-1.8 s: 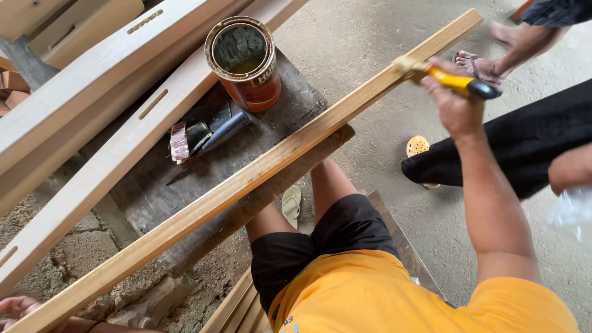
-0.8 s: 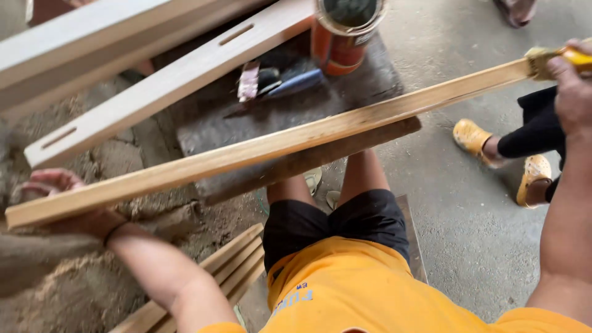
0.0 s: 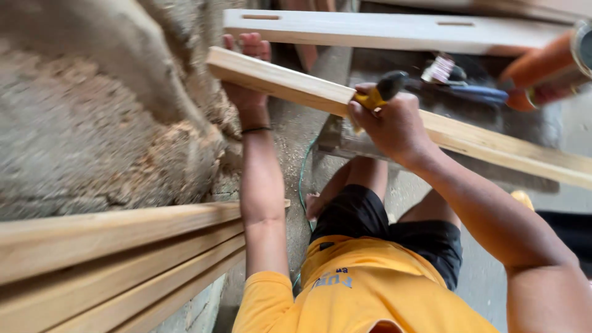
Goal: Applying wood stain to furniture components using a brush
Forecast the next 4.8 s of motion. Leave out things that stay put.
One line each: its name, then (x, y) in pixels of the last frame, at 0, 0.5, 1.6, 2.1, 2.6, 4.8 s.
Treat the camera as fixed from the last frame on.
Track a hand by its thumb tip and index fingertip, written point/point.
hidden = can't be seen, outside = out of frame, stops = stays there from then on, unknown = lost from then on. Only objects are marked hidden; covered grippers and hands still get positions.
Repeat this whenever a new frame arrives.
long varnished wooden rail: (444, 132) (457, 137) (457, 137) (476, 142) (493, 143) (459, 133)
yellow-handled paintbrush: (375, 96) (248, 19) outside outside outside (565, 30)
left hand: (224, 58)/(226, 40) (218, 62)/(222, 43) (214, 66)/(226, 51) (207, 76)/(219, 65) (226, 91)/(231, 87) unknown
right hand: (355, 105)/(357, 98) (230, 13)/(238, 13) outside outside outside outside

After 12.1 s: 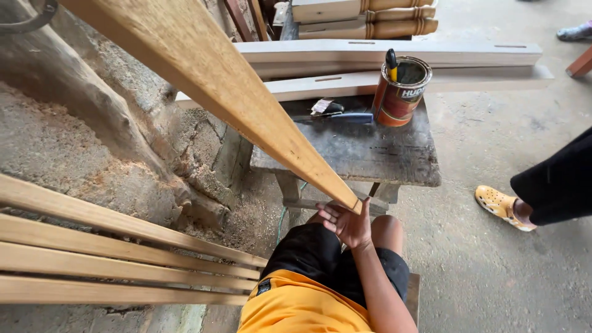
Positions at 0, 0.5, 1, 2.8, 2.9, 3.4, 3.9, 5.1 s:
long varnished wooden rail: (222, 88) (154, 128) (158, 141) (132, 202) (112, 214) stops
pale slotted wooden rail: (338, 86) (338, 86) (338, 86) (338, 86) (338, 86) (338, 86) (336, 88) outside
right hand: (373, 197)/(326, 203) (311, 196)/(266, 219) (307, 218)/(276, 241) (333, 221)/(306, 232) (334, 221)/(305, 232) (399, 189)/(355, 190) (434, 112)/(437, 112) (559, 48)/(549, 40)

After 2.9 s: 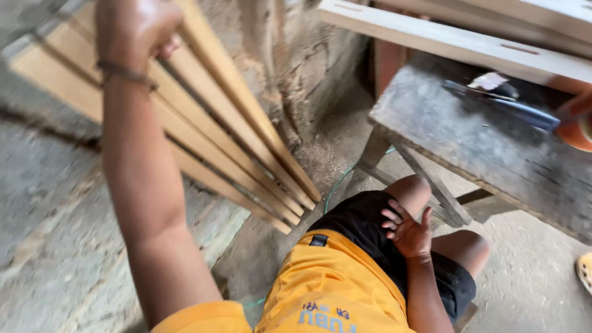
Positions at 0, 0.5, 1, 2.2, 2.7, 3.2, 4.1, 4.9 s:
pale slotted wooden rail: (523, 59) (523, 59) (521, 58) outside (510, 136) (480, 140) (493, 124) (516, 119)
folded piece of sandpaper: (487, 81) (487, 81) (487, 81) (487, 81) (487, 81) (487, 81) (487, 81) (515, 146)
left hand: (167, 21)/(178, 39) (420, 38)/(404, 41) (491, 70)/(490, 40) outside (493, 119)/(521, 61) (452, 126)/(456, 93) (486, 82)/(491, 62) (523, 140)/(550, 126)
right hand: (430, 208)/(390, 203) (564, 221)/(494, 193) outside outside outside outside (585, 192)/(581, 200) (527, 149)/(527, 138)

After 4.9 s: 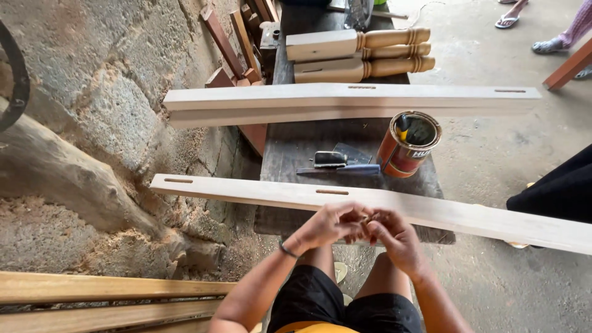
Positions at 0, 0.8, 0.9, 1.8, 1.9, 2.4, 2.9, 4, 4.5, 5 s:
pale slotted wooden rail: (356, 201) (356, 201) (356, 201) (353, 203) (353, 202) (359, 202) (369, 201) (376, 202) (376, 204) (370, 202)
folded piece of sandpaper: (367, 219) (347, 226) (346, 231) (451, 205) (448, 207) (403, 206) (412, 202) (558, 226) outside (421, 210)
left hand: (363, 232)/(371, 216) (339, 229)/(340, 221) (336, 232)/(338, 226) (310, 193)/(295, 176) (310, 193)/(296, 176) (325, 195)/(311, 180) (359, 213)/(345, 179) (360, 215)/(343, 184) stops
right hand: (372, 227)/(369, 215) (353, 244)/(352, 226) (351, 246)/(353, 233) (446, 215)/(443, 202) (437, 220)/(437, 209) (404, 223)/(389, 204) (406, 218)/(397, 197) (551, 238)/(547, 224) outside/(584, 227) (420, 237)/(409, 210)

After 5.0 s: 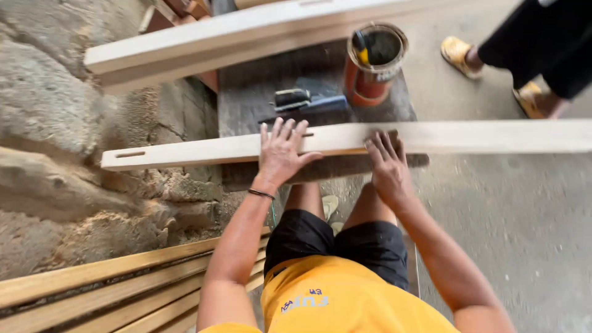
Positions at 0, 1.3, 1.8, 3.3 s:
folded piece of sandpaper: (388, 139) hidden (582, 148) (588, 134)
left hand: (320, 159)/(302, 124) (242, 162)/(220, 133) (286, 160)/(259, 136) (290, 161)/(262, 141)

